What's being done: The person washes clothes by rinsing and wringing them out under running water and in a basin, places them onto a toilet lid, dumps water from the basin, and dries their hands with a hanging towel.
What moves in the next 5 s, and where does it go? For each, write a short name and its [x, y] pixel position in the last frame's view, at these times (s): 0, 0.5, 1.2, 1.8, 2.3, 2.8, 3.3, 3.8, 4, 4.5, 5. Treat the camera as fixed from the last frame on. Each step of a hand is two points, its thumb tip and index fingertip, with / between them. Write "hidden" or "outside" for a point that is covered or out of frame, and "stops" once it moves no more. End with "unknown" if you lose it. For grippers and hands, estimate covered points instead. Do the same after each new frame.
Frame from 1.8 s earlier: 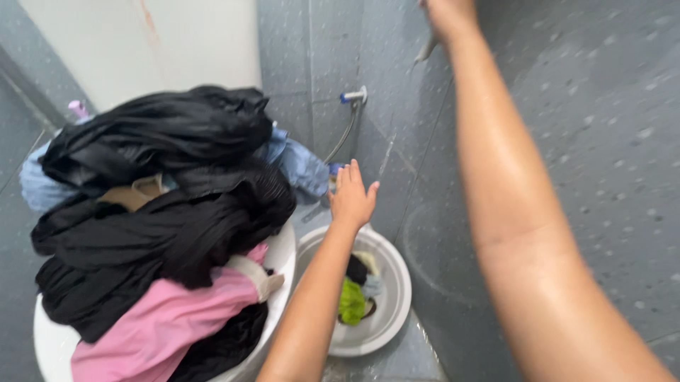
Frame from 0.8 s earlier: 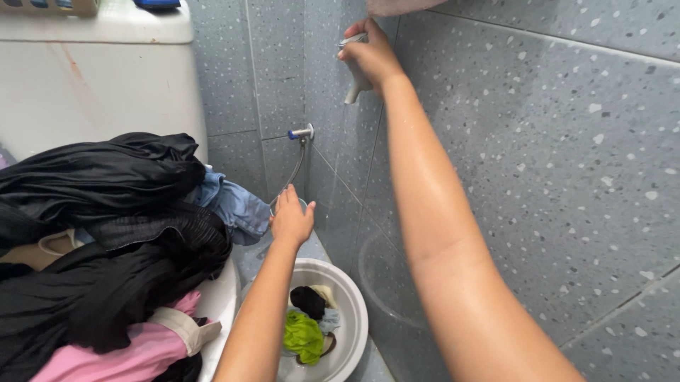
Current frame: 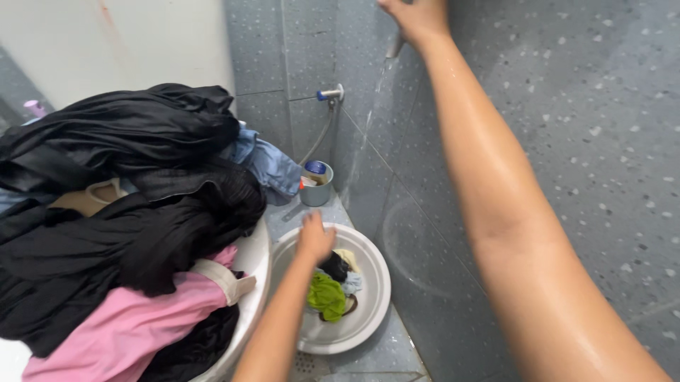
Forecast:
shiny black garment: [127, 129] [127, 129] [127, 129] [127, 129] [127, 129] [111, 135] [334, 173] [323, 290] stops
light blue garment: [266, 164] [266, 164] [266, 164] [266, 164] [266, 164] [266, 164] [266, 164] [266, 164] [266, 164] [243, 165] [336, 324]
left hand: [333, 228]/[317, 208] [336, 249]/[320, 227] [330, 250]/[317, 230] [334, 169]/[325, 141] [298, 148]/[291, 131] [195, 140]/[153, 83] [348, 184]/[335, 138] [322, 168]/[292, 108] [217, 146]/[154, 62] [260, 165]/[246, 124] [325, 214]/[321, 187]
right hand: outside/[388, 2] outside [398, 12]/outside [398, 39]/[427, 11] [356, 182]/[351, 180] [342, 208]/[339, 203] [374, 181]/[342, 189] [337, 216]/[344, 207] [296, 195]/[317, 164] [309, 198]/[314, 172] [340, 290]/[352, 242]

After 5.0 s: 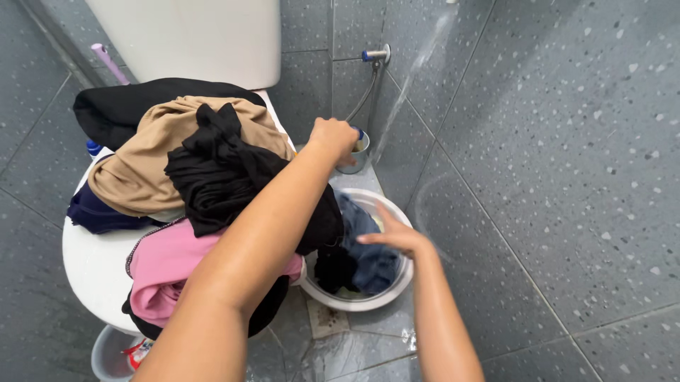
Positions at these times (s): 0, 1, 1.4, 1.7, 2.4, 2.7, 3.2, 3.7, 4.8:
matte black garment: [239, 175] [290, 164] [320, 246] [320, 246] [320, 246] hidden hidden hidden hidden
pink garment: [175, 265] [283, 224] [363, 240] [314, 263] [314, 263] hidden hidden hidden hidden
tan garment: [159, 151] [159, 151] [159, 151] [159, 151] [297, 161] [382, 252] [365, 220] [354, 217] [363, 221]
yellow, blue and white striped cloth: hidden [168, 210] [168, 210] [168, 210] [264, 228] [357, 286] [340, 258] stops
black garment: [143, 103] [143, 103] [143, 103] [143, 103] [238, 106] [352, 199] [334, 197] hidden hidden
navy garment: [101, 211] [101, 211] [101, 211] [101, 211] [248, 205] [310, 257] [300, 285] [308, 274] [308, 274]
left hand: [353, 168]/[350, 141] [271, 258]/[271, 202] [342, 206]/[352, 158] [154, 123]/[99, 74] [265, 140]/[224, 119] [358, 231]/[343, 205] [332, 257]/[318, 242] [353, 234]/[340, 231] [366, 155]/[361, 146]
right hand: [363, 243]/[376, 200] [343, 208]/[350, 178] [379, 234]/[390, 213] [311, 183]/[336, 148] [351, 147]/[342, 123] [395, 218]/[391, 208] [389, 179]/[382, 175] [361, 164]/[359, 165] [364, 140]/[361, 135]

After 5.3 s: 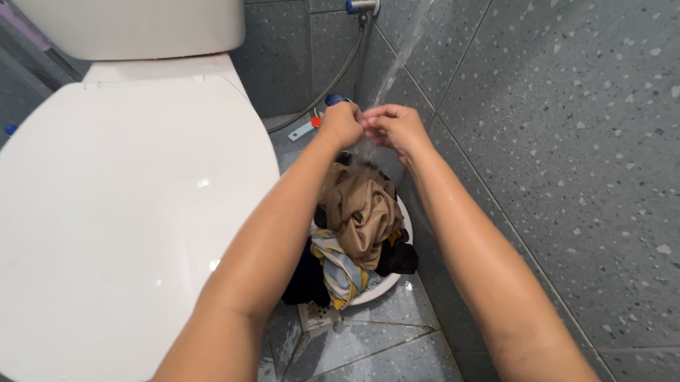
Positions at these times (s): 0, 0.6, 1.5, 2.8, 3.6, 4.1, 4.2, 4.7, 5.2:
tan garment: [359, 210] [365, 183] [362, 180] [367, 146] [353, 212] [354, 219] [356, 211] [392, 138] [335, 201]
left hand: [365, 127]/[359, 124] [368, 106]/[369, 105] [369, 104]/[359, 108] [371, 83]/[362, 83] [340, 111]/[334, 96] [362, 178]/[342, 166] [371, 186]/[351, 166] [385, 81]/[380, 93] [348, 153]/[337, 112]
right hand: [373, 119]/[367, 117] [388, 161]/[380, 128] [387, 106]/[387, 110] [399, 75]/[414, 72] [397, 137]/[391, 143] [377, 165]/[381, 167] [377, 126]/[375, 130] [472, 34]/[472, 25] [367, 183]/[389, 170]

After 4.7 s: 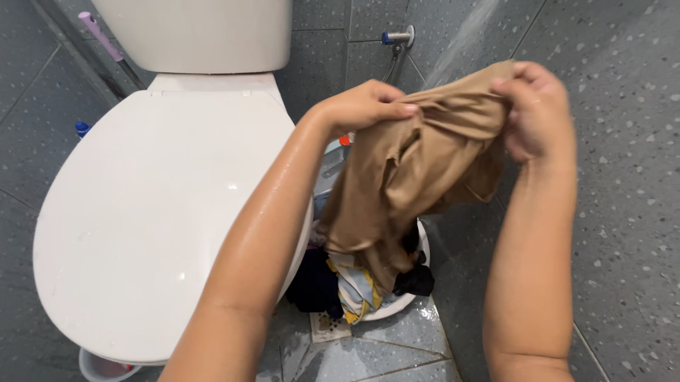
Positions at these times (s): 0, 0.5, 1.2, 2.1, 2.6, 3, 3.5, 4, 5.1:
tan garment: [414, 164] [352, 220] [400, 135] [397, 119] [387, 140] [364, 134] [190, 104] [176, 113] [176, 113]
orange knit cloth: [382, 252] [382, 252] [382, 252] [382, 252] [382, 252] [382, 252] [382, 252] [382, 201] [392, 173]
left hand: [412, 114]/[407, 124] [372, 175]/[364, 137] [377, 117]/[377, 101] [365, 78]/[391, 85] [396, 87]/[414, 102] [363, 78]/[380, 88] [119, 84]/[78, 82] [339, 118]/[337, 95] [393, 198]/[358, 168]
right hand: [494, 80]/[494, 73] [385, 206]/[406, 195] [505, 92]/[503, 84] [444, 103]/[419, 84] [375, 171]/[368, 145] [366, 149]/[356, 130] [341, 137]/[341, 117] [381, 176]/[387, 170] [393, 131]/[397, 139]

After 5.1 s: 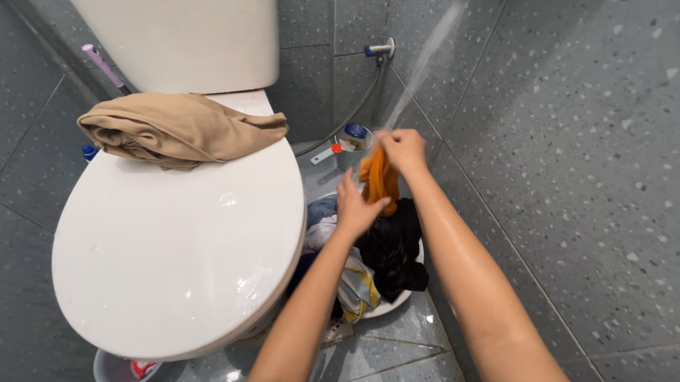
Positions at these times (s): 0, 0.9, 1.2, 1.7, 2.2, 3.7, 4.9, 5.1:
orange knit cloth: [379, 178] [378, 149] [388, 145] [212, 166] [220, 168] stops
yellow, blue and white striped cloth: [358, 289] [358, 289] [358, 289] [358, 289] [358, 289] [373, 193] [386, 154] [381, 156]
left hand: [384, 203]/[349, 176] [386, 138]/[378, 146] [390, 126]/[389, 143] [265, 125]/[248, 114] [327, 145]/[319, 119] [375, 161]/[365, 165] [382, 129]/[371, 121] [381, 126]/[377, 132]
right hand: [379, 139]/[384, 146] [391, 137]/[374, 142] [390, 139]/[375, 142] [357, 169]/[353, 169] [347, 244]/[341, 231] [380, 160]/[376, 167] [402, 134]/[392, 132] [400, 127]/[396, 127]

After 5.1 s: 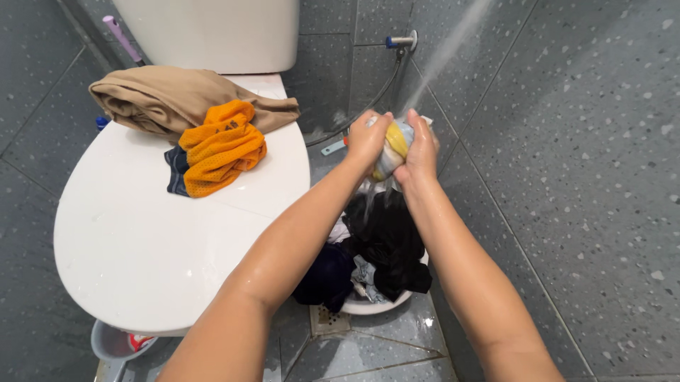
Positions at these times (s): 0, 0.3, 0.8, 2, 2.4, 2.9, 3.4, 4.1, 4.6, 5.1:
yellow, blue and white striped cloth: [392, 146] [400, 144] [235, 85] [151, 171] stops
white cloth: [339, 231] [339, 231] [339, 231] [331, 229] [369, 158] [397, 153] [390, 158] [372, 148] [381, 124] hidden
black garment: [387, 236] [387, 236] [387, 236] [392, 220] [385, 238] [374, 249] stops
left hand: [394, 115]/[389, 121] [390, 112]/[395, 123] [214, 32]/[203, 47] [331, 244]/[327, 231] [364, 139]/[368, 138] [358, 129]/[349, 116] [363, 165]/[372, 154] [375, 120]/[357, 113] [392, 112]/[386, 125] unknown
right hand: [414, 117]/[409, 117] [415, 121]/[414, 124] [358, 157]/[356, 146] [414, 179]/[412, 166] [375, 216]/[375, 188] [439, 131]/[418, 126] [432, 132]/[414, 143] [408, 131]/[372, 123] [398, 124]/[374, 123] [320, 193]/[316, 185]

